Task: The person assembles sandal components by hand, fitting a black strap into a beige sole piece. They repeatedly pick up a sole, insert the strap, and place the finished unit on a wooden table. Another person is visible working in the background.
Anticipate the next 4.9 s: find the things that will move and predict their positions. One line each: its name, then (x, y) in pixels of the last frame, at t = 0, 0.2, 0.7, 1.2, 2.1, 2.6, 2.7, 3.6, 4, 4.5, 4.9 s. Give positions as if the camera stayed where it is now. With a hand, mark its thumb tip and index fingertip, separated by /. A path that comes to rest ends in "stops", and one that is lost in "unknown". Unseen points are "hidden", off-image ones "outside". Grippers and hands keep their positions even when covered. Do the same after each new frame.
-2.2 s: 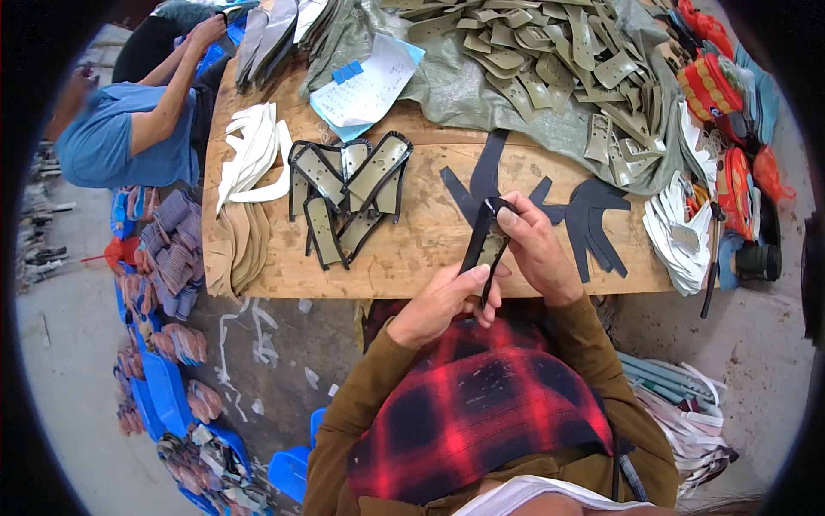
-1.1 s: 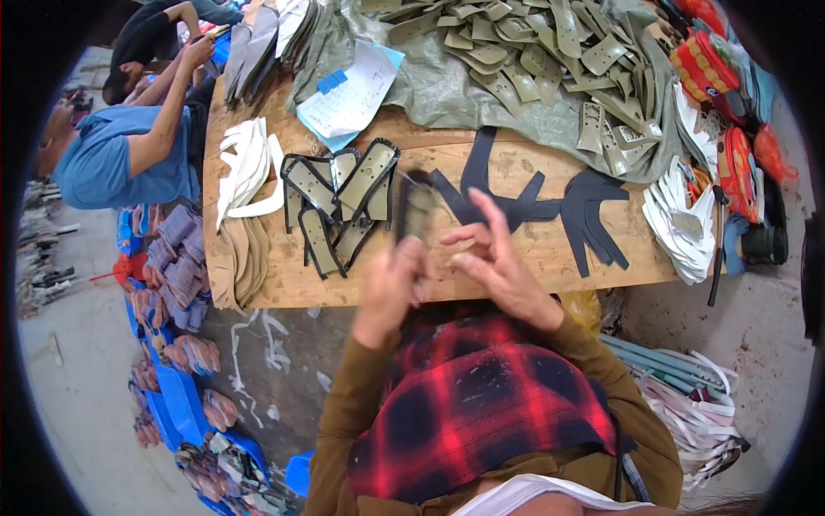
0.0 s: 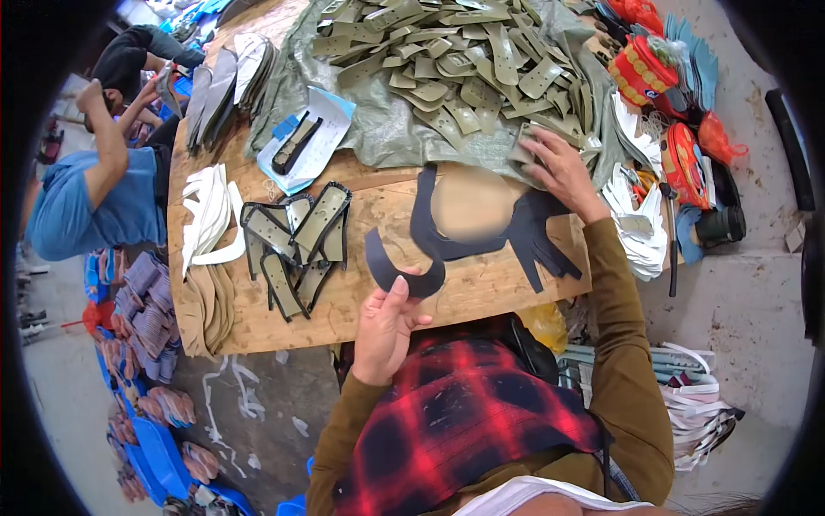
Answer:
curved black strap: (402, 283) (398, 281) (408, 283) (393, 285) (389, 287) (402, 297) (402, 298) (405, 327) (401, 275) (412, 290) (415, 283)
olive perforated sandal piece: (526, 142) (540, 119) (518, 146) (418, 275) (421, 307) (412, 311) (412, 310) (420, 303) (411, 318) (421, 304) (425, 301)
left hand: (398, 281)/(414, 272) (385, 282)/(397, 263) (380, 280)/(403, 262) (382, 285)/(407, 266) (379, 282)/(400, 275) (392, 312)/(391, 298) (391, 314)/(391, 300) (388, 304)/(402, 288) (398, 279)/(401, 288) (397, 300)/(422, 321) (425, 316)/(427, 300)
right hand: (537, 162)/(528, 137) (558, 124)/(552, 117) (511, 156)/(510, 151) (428, 288)/(414, 263) (436, 312)/(429, 293) (431, 316)/(424, 303) (431, 317)/(424, 303) (431, 323)/(418, 299) (424, 337)/(410, 311) (426, 320)/(418, 310) (431, 318)/(424, 300)

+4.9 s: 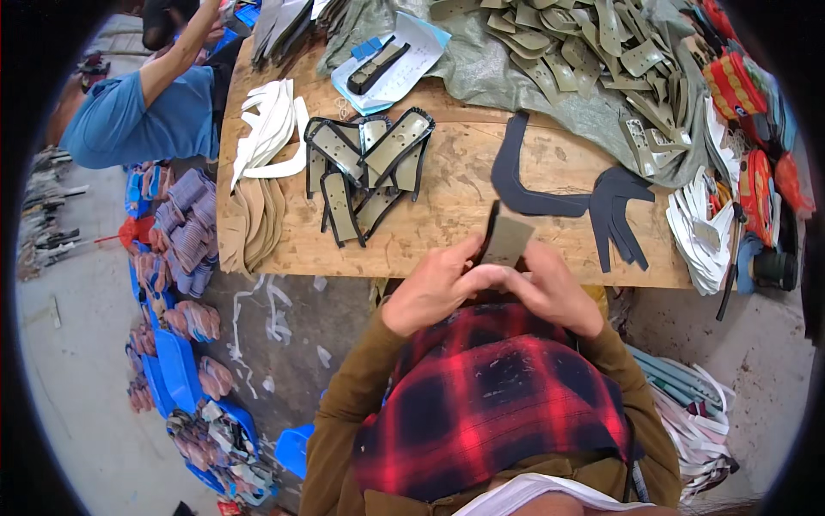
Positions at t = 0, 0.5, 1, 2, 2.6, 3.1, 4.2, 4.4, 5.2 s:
curved black strap: (490, 230) (504, 221) (496, 222) (499, 265) (525, 302) (524, 284) (542, 279) (540, 265) (526, 204)
olive perforated sandal piece: (503, 250) (479, 278) (487, 262) (488, 238) (508, 274) (494, 246) (507, 274) (509, 291) (498, 243)
left hand: (495, 267)/(498, 251) (473, 269)/(471, 252) (466, 263)/(473, 250) (488, 251)/(483, 233) (498, 255)/(494, 256) (445, 203)/(465, 214) (478, 260)/(477, 271) (496, 297)/(492, 299) (510, 266)/(501, 232)
right hand: (500, 271)/(497, 249) (493, 248)/(477, 245) (497, 238)/(490, 236) (519, 224)/(502, 227) (510, 214)/(517, 241) (488, 244)/(499, 259) (509, 238)/(521, 242) (497, 257)/(502, 252) (505, 234)/(481, 209)

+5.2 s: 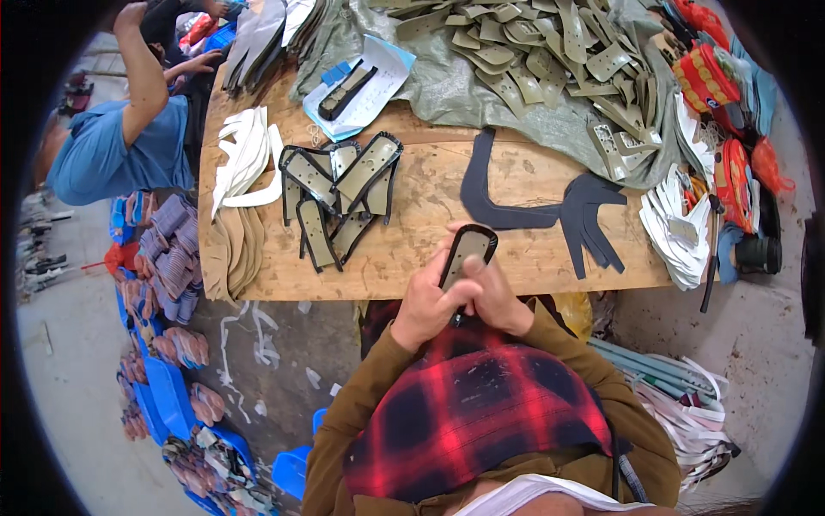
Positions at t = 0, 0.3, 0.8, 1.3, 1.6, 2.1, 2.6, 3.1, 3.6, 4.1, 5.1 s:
olive sandal piece with black edging: (347, 92) (347, 92) (347, 92) (347, 92) (347, 92) (347, 92) (347, 92) (347, 92) (347, 92) (350, 102) (424, 230)
curved black strap: (480, 228) (479, 229) (458, 231) (434, 241) (432, 223) (404, 138) (440, 180) stops
olive perforated sandal piece: (465, 262) (462, 259) (454, 270) (437, 279) (429, 250) (380, 160) (430, 210) (435, 216) stops
olive sandal piece with black edging: (367, 170) (367, 170) (367, 170) (367, 170) (367, 170) (386, 165) (410, 210) (389, 220) (389, 220) (389, 220) hidden
glossy olive sandal piece with black edging: (343, 160) (343, 160) (343, 160) (343, 160) (343, 160) (343, 160) (343, 160) (351, 164) (377, 147) stops
olive sandal piece with black edging: (378, 196) (378, 196) (378, 196) (378, 196) (378, 196) (378, 196) (378, 196) (380, 164) (426, 156) stops
olive sandal piece with black edging: (351, 233) (351, 233) (351, 233) (351, 233) (351, 233) (351, 233) (351, 233) (373, 218) (395, 203) (388, 210) (393, 229)
left hand: (481, 282)/(472, 248) (470, 295)/(481, 278) (467, 287)/(476, 290) (462, 303)/(471, 288) (456, 265)/(441, 245) (396, 174)/(365, 152) (430, 244)/(396, 213) (392, 185)/(355, 157) (420, 214)/(387, 168) (389, 235)/(365, 207) (375, 234)/(374, 219)
right hand: (475, 251)/(452, 227) (501, 228)/(457, 219) (452, 265)/(447, 239) (448, 277)/(437, 238) (451, 260)/(444, 221) (460, 240)/(454, 239) (451, 222)/(467, 190) (414, 148)/(383, 120) (431, 110)/(425, 102) (365, 92)/(349, 84) (441, 240)/(445, 207)

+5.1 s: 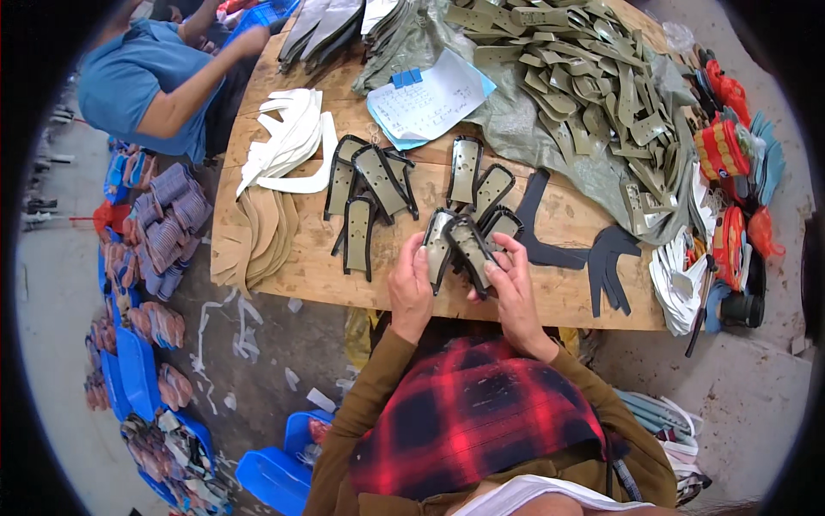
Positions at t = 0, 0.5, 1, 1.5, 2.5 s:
olive sandal piece with black edging: (473, 254) (459, 270) stops
olive sandal piece with black edging: (379, 181) (379, 181) (375, 170) (416, 241) (410, 256)
left hand: (422, 250)/(420, 234) (392, 233)/(352, 210) (399, 169)/(351, 143) (433, 248)/(406, 206) (381, 194)/(361, 180)
right hand: (490, 266)/(493, 236) (512, 298)/(510, 283) (509, 296)/(508, 291) stops

